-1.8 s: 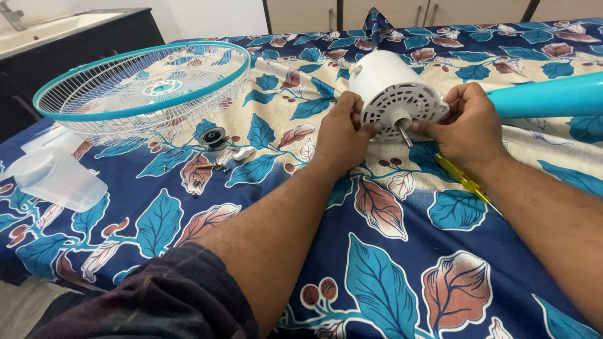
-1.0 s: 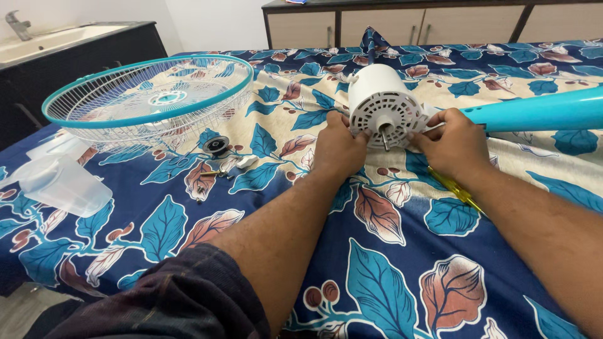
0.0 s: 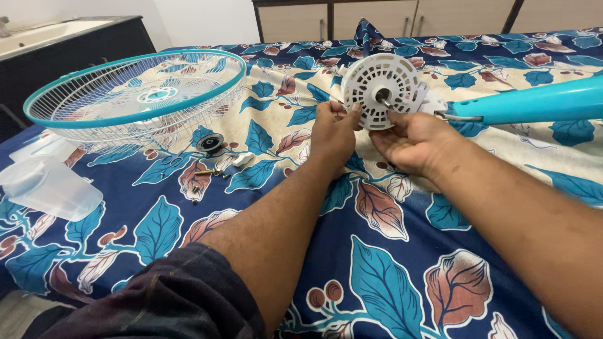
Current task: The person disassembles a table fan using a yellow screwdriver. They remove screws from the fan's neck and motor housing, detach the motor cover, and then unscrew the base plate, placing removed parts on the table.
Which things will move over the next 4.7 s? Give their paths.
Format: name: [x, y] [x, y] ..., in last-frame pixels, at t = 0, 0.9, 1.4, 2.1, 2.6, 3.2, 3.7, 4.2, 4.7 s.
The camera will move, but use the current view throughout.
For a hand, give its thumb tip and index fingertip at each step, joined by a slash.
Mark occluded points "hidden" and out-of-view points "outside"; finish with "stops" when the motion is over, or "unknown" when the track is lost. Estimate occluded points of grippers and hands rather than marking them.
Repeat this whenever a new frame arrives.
white fan motor housing: [375, 75] [374, 79] [375, 81] [361, 83] [361, 82] [361, 81] [365, 79] [365, 81] [360, 80]
left hand: [359, 106]/[346, 110] [377, 117]/[351, 119] [370, 112]/[351, 116] [378, 111]/[357, 116] [373, 117]/[358, 112] [374, 115]/[357, 113] [374, 111]/[350, 106] [370, 109]/[353, 111] [370, 104]/[353, 103]
right hand: [391, 112]/[380, 114] [391, 103]/[386, 110] [388, 107]/[384, 109] [384, 116]/[384, 110] [385, 112]/[391, 107] [388, 111]/[391, 109] [398, 108]/[403, 110] [386, 109]/[404, 120] [389, 109]/[400, 117]

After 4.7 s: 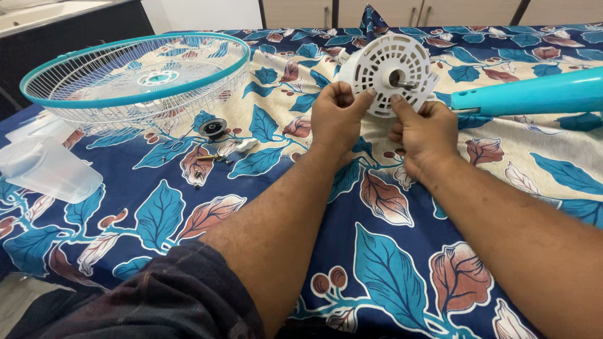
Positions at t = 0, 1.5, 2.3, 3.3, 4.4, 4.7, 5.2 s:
white perforated motor cover: [393, 75] [380, 104] [381, 107] [384, 103] [382, 109] [384, 102] [380, 70]
left hand: [374, 91]/[357, 90] [361, 103]/[354, 83] [363, 109]/[356, 93] [364, 120]/[343, 114] [357, 128]/[339, 119] [364, 112]/[345, 109] [371, 101]/[347, 94]
right hand: [394, 97]/[404, 106] [380, 102]/[390, 75] [373, 110]/[388, 90] [395, 125]/[419, 91] [397, 125]/[428, 98] [419, 97]/[430, 107] [383, 78]/[400, 89]

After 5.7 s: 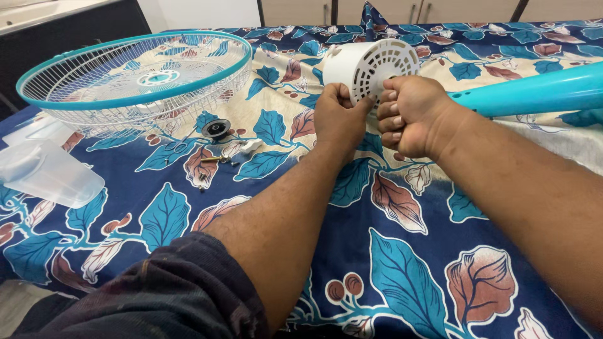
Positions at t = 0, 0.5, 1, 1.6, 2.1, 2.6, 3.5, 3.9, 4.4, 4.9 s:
white fan motor housing: [351, 68] [352, 69] [353, 69] [353, 65] [353, 65] [360, 65] [368, 71] stops
white perforated motor cover: [386, 71] [385, 74] [386, 85] [391, 71] [389, 71] [396, 76] [389, 110] [386, 109] [398, 120] [400, 138]
left hand: [373, 98]/[353, 100] [367, 99]/[349, 107] [368, 100]/[350, 103] [372, 92]/[355, 97] [370, 89]/[355, 97] [374, 92]/[360, 96] [374, 96]/[356, 112] [370, 94]/[355, 111] [390, 108]/[375, 118] [382, 140]/[385, 137]
right hand: [386, 81]/[399, 95] [385, 83]/[395, 108] [387, 127]/[425, 95] [386, 98]/[375, 101] [387, 98]/[378, 102] [388, 104]/[378, 106] [396, 160]/[423, 122] [390, 148]/[427, 111] [396, 143]/[417, 113] [415, 166]/[412, 136]

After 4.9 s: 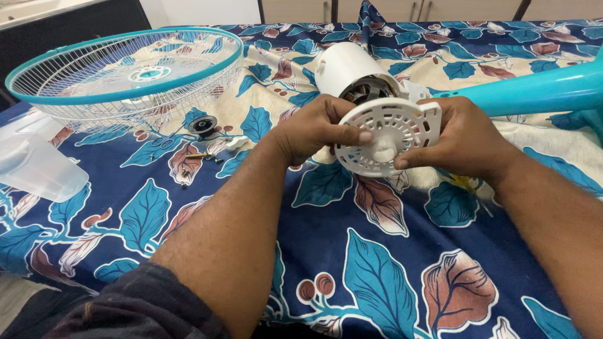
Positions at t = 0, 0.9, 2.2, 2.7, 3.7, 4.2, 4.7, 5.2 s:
white fan motor housing: [352, 75] [355, 88] [354, 85] [353, 87] [355, 86] [357, 72] [354, 82] [353, 86]
white perforated motor cover: [386, 137] hidden [256, 99] stops
teal fan stand with base: [541, 92] [541, 92] [541, 92] [592, 96] [529, 90] stops
left hand: [368, 138]/[373, 135] [285, 88]/[236, 87] [349, 96]/[354, 113] [355, 108]/[370, 113] [357, 108]/[364, 125] [354, 100]/[357, 113] [351, 105]/[348, 119] [310, 55]/[311, 60]
right hand: [402, 164]/[400, 135] [413, 123]/[426, 132] [430, 88]/[431, 98] [448, 134]/[471, 95] [386, 139]/[408, 88] [396, 124]/[408, 81] [388, 135]/[416, 90] [386, 135]/[414, 94]

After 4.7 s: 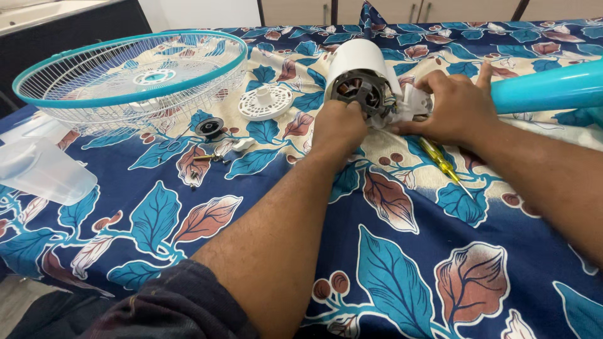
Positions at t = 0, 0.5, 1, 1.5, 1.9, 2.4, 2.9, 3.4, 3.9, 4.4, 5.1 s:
teal fan stand with base: [558, 89] [558, 89] [558, 89] [558, 89] [558, 89] [558, 89] [558, 89] [558, 89] [597, 80] [602, 83] [535, 74]
left hand: [358, 104]/[354, 117] [317, 54]/[316, 59] [326, 57]/[326, 57] [318, 51]/[317, 74] [320, 50]/[318, 68] [320, 52]/[319, 65] [317, 47]/[311, 77] [325, 88]/[320, 106] [347, 117]/[313, 107] [344, 114]/[314, 107] [330, 93]/[337, 100]
right hand: [394, 133]/[421, 88] [393, 133]/[420, 92] [394, 128]/[411, 86] [395, 125]/[408, 83] [397, 121]/[408, 81] [399, 117]/[407, 83] [395, 128]/[406, 86] [469, 61]/[474, 57] [505, 121]/[502, 78] [487, 117]/[490, 87] [472, 118]/[447, 79]

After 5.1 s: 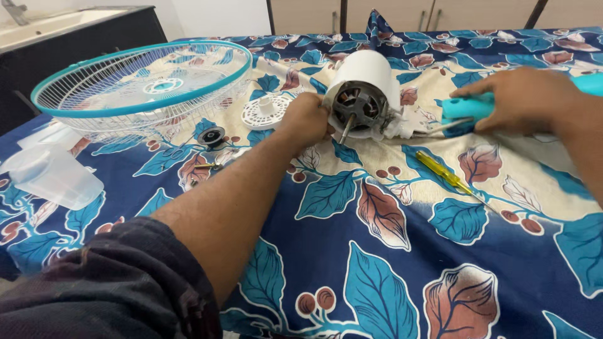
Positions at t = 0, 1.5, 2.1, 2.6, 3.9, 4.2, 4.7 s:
teal fan stand with base: [546, 96] [569, 147] stops
yellow screwdriver: [447, 175] [447, 175] [447, 175] [447, 175] [460, 183] [374, 154] [319, 181]
left hand: [327, 108]/[335, 114] [323, 199]/[318, 176] [310, 241]/[305, 202] [215, 191]/[207, 180] [181, 194]/[170, 192] stops
right hand: [477, 138]/[451, 95] [480, 178]/[470, 158] [510, 241]/[492, 204] [499, 226]/[499, 195] [477, 214]/[492, 199] [396, 167]/[402, 161] [338, 184]/[343, 183]

